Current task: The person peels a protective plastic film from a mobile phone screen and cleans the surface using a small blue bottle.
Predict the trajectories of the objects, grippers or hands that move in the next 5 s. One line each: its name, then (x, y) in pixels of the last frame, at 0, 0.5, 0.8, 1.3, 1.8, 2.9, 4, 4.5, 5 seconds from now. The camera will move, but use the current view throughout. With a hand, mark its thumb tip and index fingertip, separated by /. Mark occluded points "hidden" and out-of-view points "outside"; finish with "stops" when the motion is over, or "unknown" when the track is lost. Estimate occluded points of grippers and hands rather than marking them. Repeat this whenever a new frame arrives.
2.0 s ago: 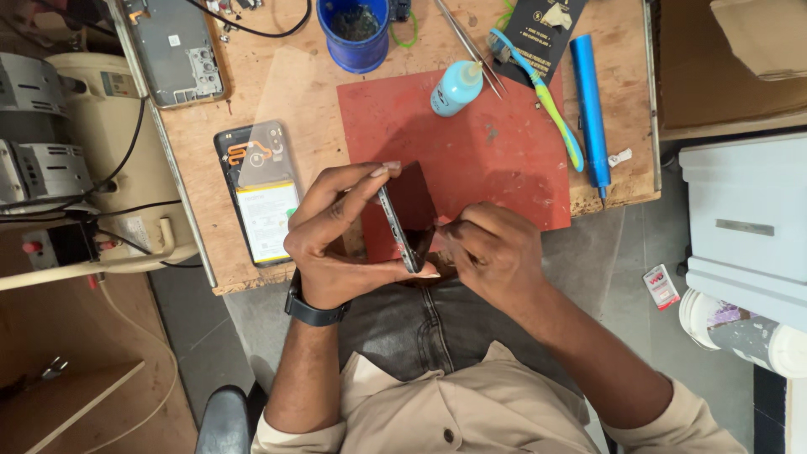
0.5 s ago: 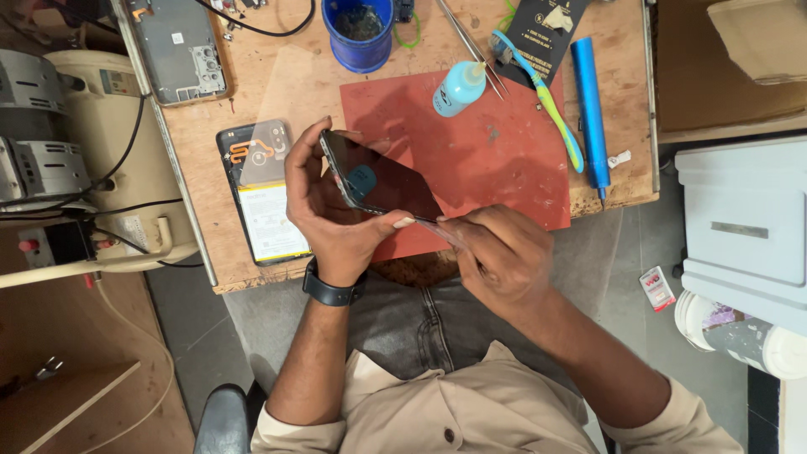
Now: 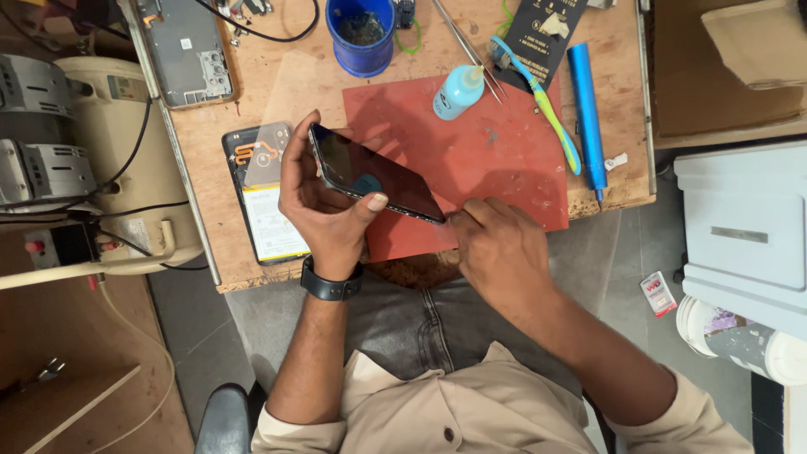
black phone with cracked screen: (376, 174) (374, 177) (373, 178) (369, 178) (376, 184) (409, 206) (482, 286) (472, 293) (472, 300)
clear plastic film sheet: (459, 235) (497, 255) (471, 244) (451, 222) (458, 223) (544, 211) (604, 175) (541, 211) (563, 203)
left hand: (387, 199)/(314, 118) (371, 183)/(313, 116) (364, 186)/(313, 124) (356, 179)/(316, 122) (352, 179)/(328, 122) (378, 257)/(331, 144) (467, 255)/(510, 209) (479, 266)/(516, 238) (483, 286)/(527, 244)
right hand: (463, 233)/(453, 220) (463, 235)/(465, 229) (457, 234)/(458, 229) (457, 222)/(461, 223) (451, 226)/(459, 228) (512, 241)/(505, 203) (553, 217)/(709, 135) (530, 240)/(533, 190) (604, 188)/(598, 190)

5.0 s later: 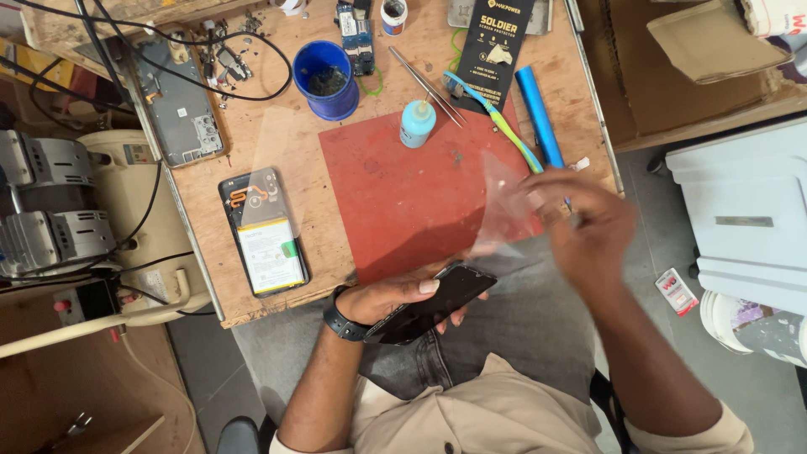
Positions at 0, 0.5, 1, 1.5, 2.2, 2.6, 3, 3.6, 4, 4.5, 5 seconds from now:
black phone with cracked screen: (431, 304) (429, 302) (427, 294) (425, 293) (417, 285) (428, 293) (429, 296) (409, 280) (413, 284) stops
clear plastic film sheet: (507, 208) (540, 192) (528, 188) (534, 192) (539, 211) (530, 223) (480, 208) (479, 225) (468, 225) (460, 312) (452, 274)
left hand: (431, 287)/(483, 250) (423, 282)/(481, 248) (411, 261)/(463, 238) (413, 252)/(468, 260) (400, 245)/(457, 247) (418, 256)/(469, 251) (425, 258)/(470, 258) (388, 244)/(447, 247) (393, 261)/(447, 262) (407, 287)/(453, 278) (415, 268)/(448, 262)
right hand: (540, 191)/(534, 193) (763, 143)/(778, 125) (505, 256)/(492, 223) (485, 248)/(487, 239) (485, 246)/(485, 233) (481, 247)/(482, 234) (477, 245)/(481, 235) (479, 247)/(480, 238) (476, 259)/(474, 242) (469, 277)/(469, 261) (500, 260)/(473, 246)

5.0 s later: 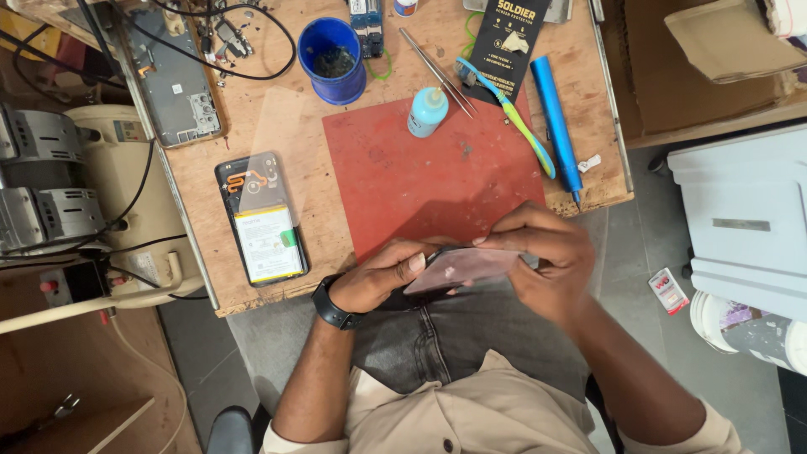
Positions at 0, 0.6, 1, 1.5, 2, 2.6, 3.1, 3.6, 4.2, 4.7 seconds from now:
black phone with cracked screen: (422, 277) (436, 281) (424, 277) (441, 280) (432, 281) (447, 227) (409, 204) (401, 205) (407, 199) (400, 201)
clear plastic film sheet: (462, 267) (475, 251) (464, 237) (453, 238) (475, 257) (434, 280) (355, 215) (337, 219) (361, 218) (340, 209)
left hand: (424, 260)/(456, 253) (424, 260)/(455, 248) (411, 256)/(457, 259) (429, 258)/(471, 232) (420, 261)/(464, 262) (414, 240)/(473, 206) (370, 241)/(354, 190) (362, 208)/(360, 206) (378, 205)/(368, 212) (353, 205)/(342, 203)
right hand: (511, 254)/(485, 239) (482, 248)/(484, 240) (482, 247)/(485, 239) (478, 247)/(480, 237) (485, 255)/(483, 243) (499, 219)/(481, 206) (451, 197)/(433, 185) (444, 196)/(448, 179) (445, 187)/(439, 175) (457, 191)/(455, 187)

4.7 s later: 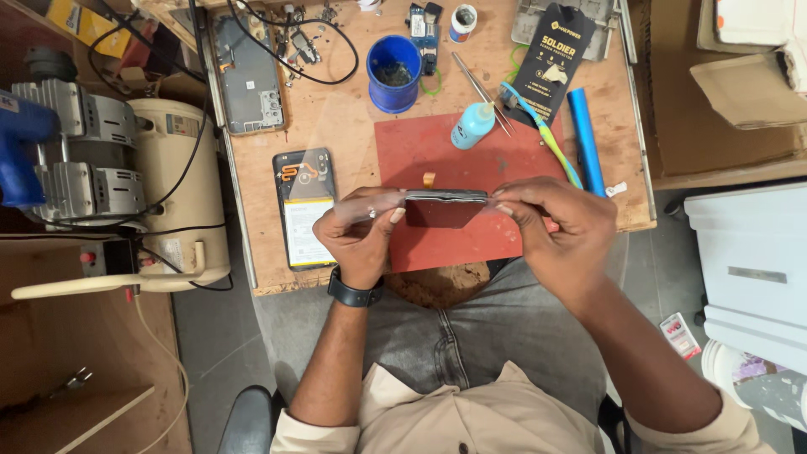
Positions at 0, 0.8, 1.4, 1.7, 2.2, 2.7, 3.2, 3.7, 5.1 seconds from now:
black phone with cracked screen: (446, 204) (453, 200) (457, 194) (474, 204) (468, 206) (469, 194) (464, 203) (455, 209) (461, 194)
clear plastic film sheet: (391, 206) (393, 216) (400, 205) (410, 219) (409, 233) (409, 224) (412, 232) (399, 239) (409, 219)
left hand: (401, 205)/(391, 202) (405, 210)/(394, 221) (409, 208)/(398, 203) (415, 204)/(407, 213) (419, 211)/(391, 231) (410, 214)/(396, 226) (409, 225)/(394, 241) (400, 222)/(385, 241) (404, 222)/(410, 219)
right hand: (502, 199)/(501, 195) (497, 201)/(502, 195) (496, 209)/(500, 202) (506, 216)/(518, 209) (506, 215)/(517, 209) (502, 212)/(510, 206) (500, 212)/(506, 208) (488, 221)/(497, 213) (478, 218)/(471, 180)

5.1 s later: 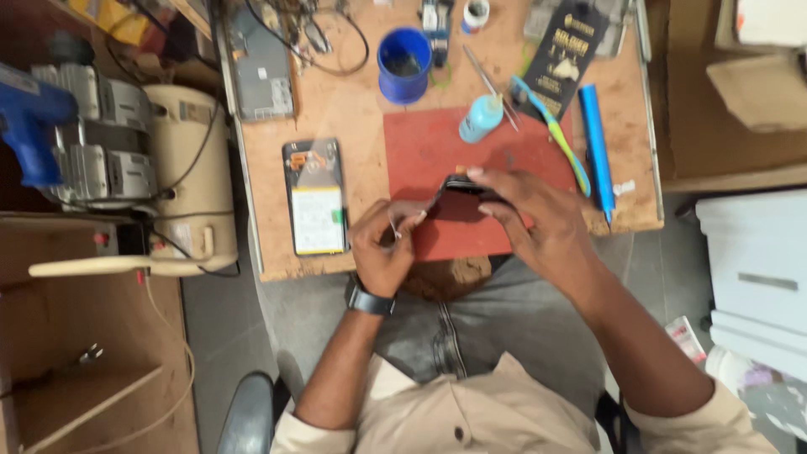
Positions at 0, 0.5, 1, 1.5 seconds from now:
left hand: (412, 219)/(418, 216) (409, 222)/(417, 211) (409, 222)/(411, 220) (401, 212)/(396, 203)

